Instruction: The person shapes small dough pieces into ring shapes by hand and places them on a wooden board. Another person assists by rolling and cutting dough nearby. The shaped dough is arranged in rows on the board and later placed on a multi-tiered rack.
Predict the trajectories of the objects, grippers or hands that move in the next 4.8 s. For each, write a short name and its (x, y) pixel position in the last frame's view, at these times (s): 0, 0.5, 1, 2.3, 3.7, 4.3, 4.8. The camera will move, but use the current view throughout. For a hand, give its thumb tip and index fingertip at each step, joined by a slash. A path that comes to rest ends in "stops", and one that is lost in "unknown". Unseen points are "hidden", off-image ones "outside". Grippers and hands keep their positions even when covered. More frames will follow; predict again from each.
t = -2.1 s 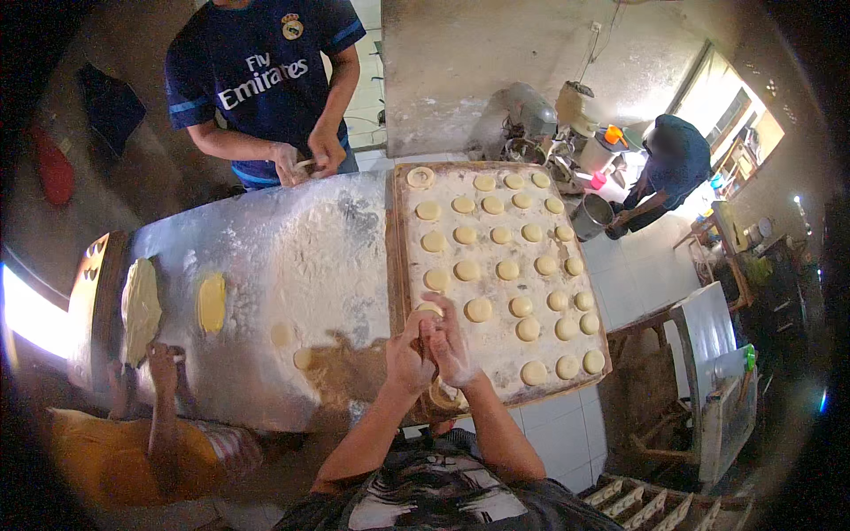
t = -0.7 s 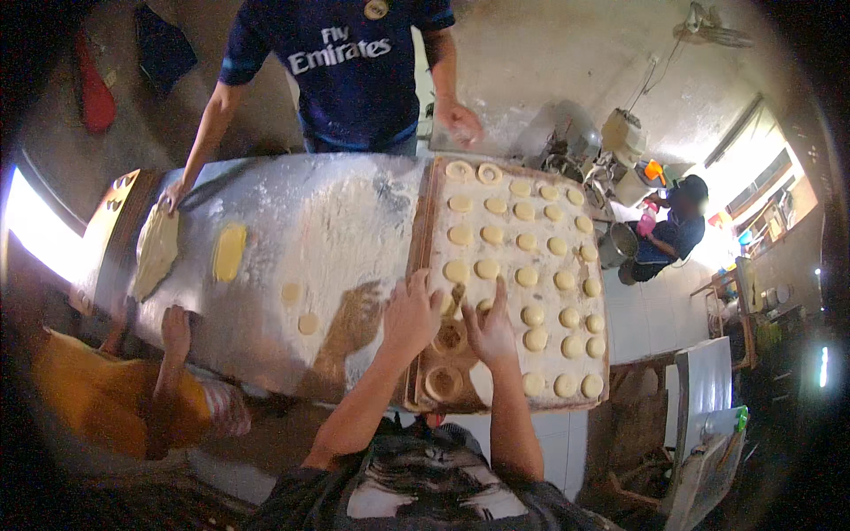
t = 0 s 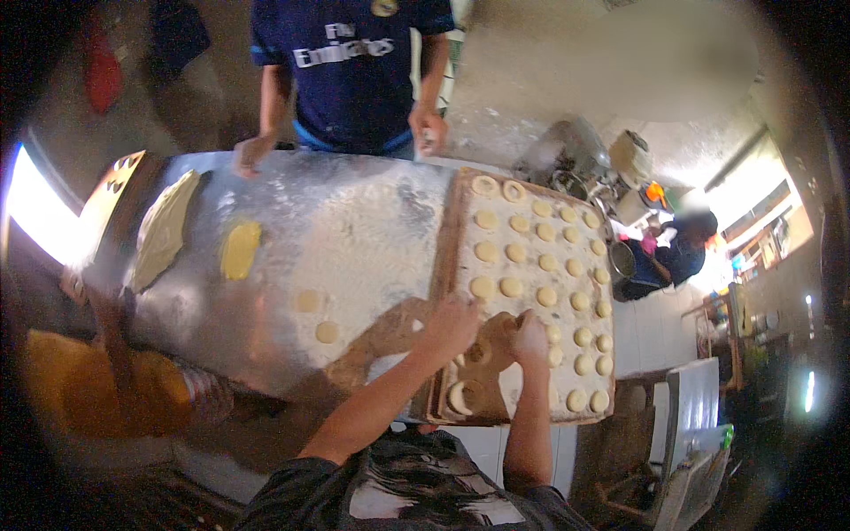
pale dough piece: (521, 323) (355, 260) (333, 265) (478, 341) (521, 352) (515, 357) (515, 357)
pale dough piece: (554, 356) (554, 356) (554, 356) (554, 356) hidden (542, 322) (356, 254)
pale dough piece: (470, 313) (303, 269) hidden hidden hidden hidden hidden
pale dough piece: (482, 287) (482, 287) (482, 287) (482, 287) (482, 287) (443, 288) (329, 285)
left hand: (475, 322)/(472, 300) (326, 272)/(320, 255) (342, 277)/(338, 266) (452, 314)/(454, 299) (502, 350)/(509, 305) (450, 297)/(443, 281) (342, 281)/(337, 275)
right hand: (510, 325)/(523, 317) (365, 261)/(370, 255) (349, 266)/(356, 255) (533, 324)/(474, 292) (518, 348)/(536, 324) (519, 329)/(529, 316) (363, 259)/(371, 244)

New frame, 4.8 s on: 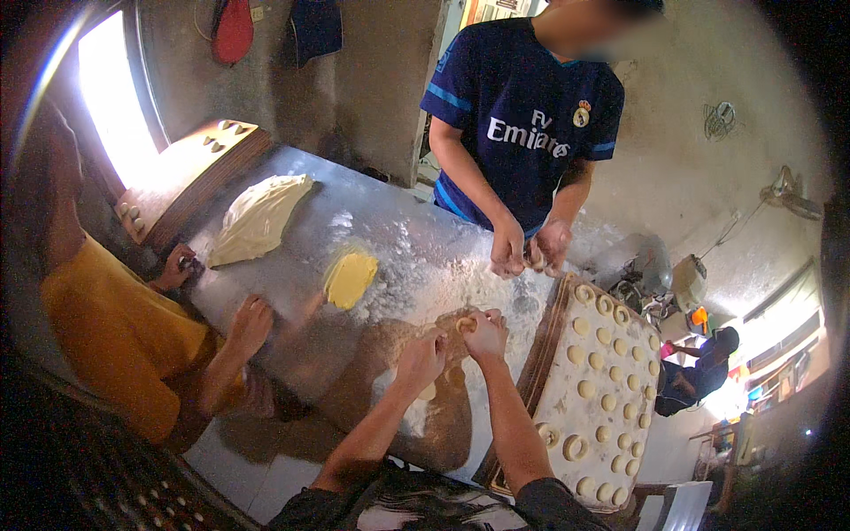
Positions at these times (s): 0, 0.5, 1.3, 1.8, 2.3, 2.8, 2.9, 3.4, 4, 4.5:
pale dough piece: (466, 324) (465, 320) (491, 353) (559, 399) (614, 425) (616, 421) (616, 425) (609, 396) (558, 398) (557, 401)
pale dough piece: (436, 345) (451, 374) stops
left hand: (448, 345)/(444, 338) (463, 330)/(462, 319) (486, 360)/(478, 330) (534, 385)/(546, 369) (590, 410)/(589, 407) (597, 403)/(598, 401) (598, 401)/(599, 399) (593, 384)/(586, 374) (542, 396)/(549, 356) (590, 396)/(586, 384)
right hand: (464, 327)/(475, 315) (468, 333)/(470, 324) (522, 341)/(505, 331) (574, 379)/(557, 367) (619, 411)/(599, 381) (607, 404)/(601, 388) (606, 402)/(599, 384) (614, 380)/(591, 364) (552, 394)/(576, 370) (603, 401)/(611, 403)

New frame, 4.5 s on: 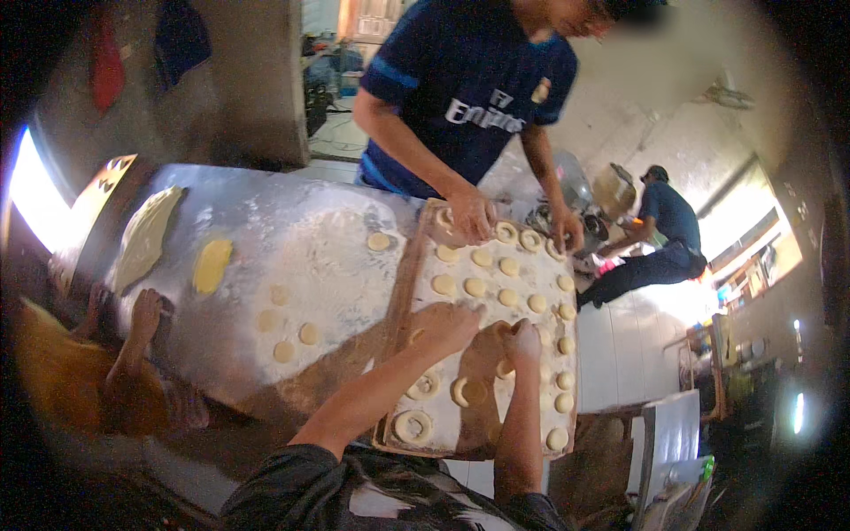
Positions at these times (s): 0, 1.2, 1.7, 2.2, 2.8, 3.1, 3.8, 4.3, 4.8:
pale dough piece: (515, 328) (302, 289) (306, 312) (366, 336) (493, 410) (490, 401) (454, 431) stops
pale dough piece: (531, 436) (531, 436) (531, 436) (531, 436) (531, 436) (531, 436) (527, 431) (478, 371) (503, 420)
pale dough piece: (474, 316) (308, 333) stops
pale dough piece: (499, 434) (499, 434) (499, 434) (499, 434) hidden hidden (498, 432) (315, 368) (293, 351)
left hand: (478, 328)/(471, 315) (306, 298)/(307, 286) (305, 308)/(303, 283) (357, 317)/(364, 318) (476, 376)/(477, 381) (481, 389)/(473, 372) (503, 440)/(504, 421) (339, 376)/(338, 361) (304, 369)/(307, 355)
right hand: (508, 331)/(519, 331) (321, 289)/(335, 267) (333, 294)/(339, 288) (387, 326)/(389, 307) (504, 387)/(496, 362) (494, 393)/(499, 376) (532, 435)/(543, 432) (470, 368)/(480, 358) (488, 419)/(513, 414)

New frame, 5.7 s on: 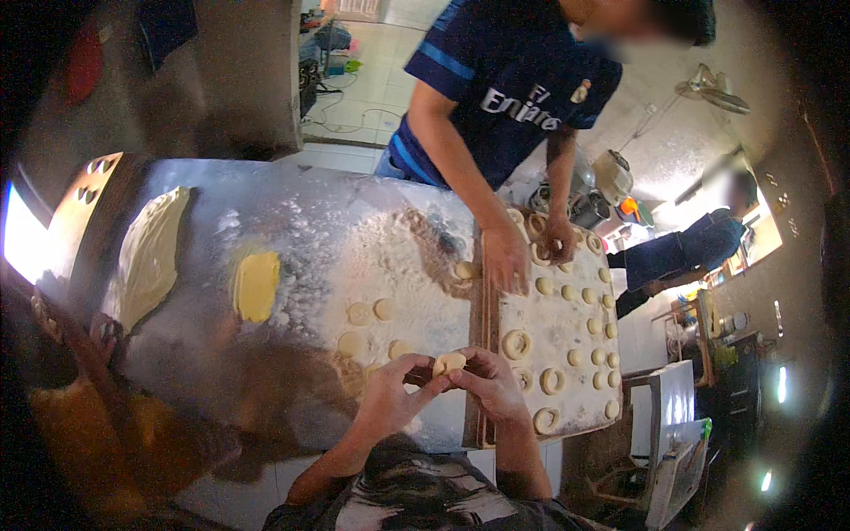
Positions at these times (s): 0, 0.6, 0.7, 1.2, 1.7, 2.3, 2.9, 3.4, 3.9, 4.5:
pale dough piece: (449, 362) (402, 351) (394, 337) (392, 340) (420, 351) (534, 404) (603, 409) (606, 410) (581, 412) (578, 407)
left hand: (444, 381)/(434, 366) (393, 369)/(383, 355) (383, 367)/(374, 352) (389, 352)/(383, 342) (413, 352)/(409, 337) (494, 376)/(492, 369) (598, 402)/(594, 383) (606, 384)/(600, 375) (581, 387)/(573, 360) (556, 415)/(570, 378)
right hand: (456, 369)/(450, 364) (411, 352)/(413, 346) (403, 337)/(410, 330) (397, 346)/(402, 334) (425, 360)/(422, 331) (538, 380)/(523, 350) (608, 406)/(594, 379) (608, 390)/(595, 378) (588, 394)/(600, 378) (563, 411)/(593, 382)

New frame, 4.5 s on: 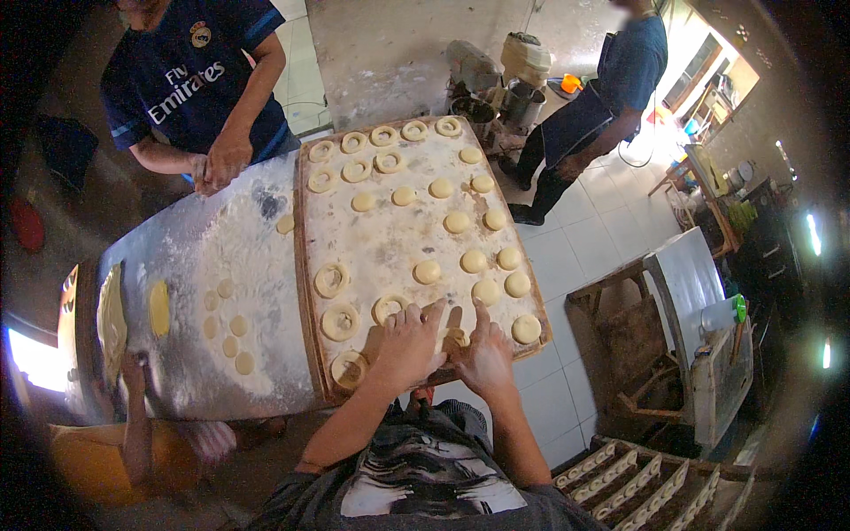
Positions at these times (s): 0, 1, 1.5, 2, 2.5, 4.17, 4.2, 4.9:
pale dough piece: (486, 291) (481, 271) (265, 280) (236, 296) (248, 309) (376, 319) (392, 330) (440, 299)
pale dough piece: (426, 271) (408, 268) (238, 302) hidden hidden hidden hidden hidden
left hand: (439, 354)/(438, 302) (414, 279)/(412, 260) (242, 311)/(241, 303) (233, 314)/(229, 294) (234, 319)/(235, 313) (357, 309)/(361, 303) (365, 308)/(367, 300) (439, 268)/(424, 241)
right hand: (452, 347)/(484, 299) (469, 278)/(477, 264) (265, 284)/(263, 270) (233, 292)/(232, 273) (255, 307)/(258, 293) (353, 316)/(363, 266) (372, 307)/(382, 262) (456, 272)/(487, 251)

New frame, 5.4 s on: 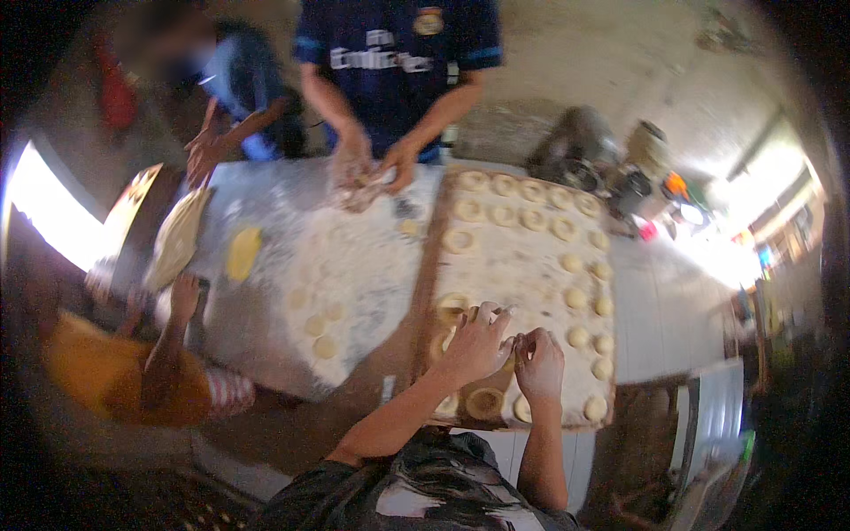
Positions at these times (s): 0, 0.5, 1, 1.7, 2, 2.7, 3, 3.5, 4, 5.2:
pale dough piece: hidden (324, 308) (290, 298) (311, 306) (359, 311) (571, 391) (576, 410) (579, 401) (568, 400) (568, 400)
pale dough piece: (595, 408) (595, 408) (595, 408) (595, 408) (595, 408) (595, 408) (595, 408) (591, 405) (587, 402) (371, 274)
pale dough piece: (578, 337) (578, 337) (578, 337) (578, 337) (578, 337) (578, 337) (578, 337) (578, 337) (568, 331) (340, 302)
left hand: (495, 341)/(503, 311) (320, 334)/(315, 323) (302, 315)/(300, 296) (310, 302)/(314, 296) (358, 313)/(363, 308) (563, 385)/(568, 371) (590, 377)/(584, 346) (560, 396)/(587, 361) (571, 346)/(576, 326) (355, 307)/(355, 300)
right hand: (508, 343)/(523, 338) (338, 313)/(350, 304) (313, 302)/(324, 273) (317, 291)/(326, 276) (358, 312)/(367, 282) (578, 385)/(573, 364) (600, 392)/(615, 388) (569, 405)/(600, 390) (582, 400)/(594, 398) (384, 276)/(387, 259)

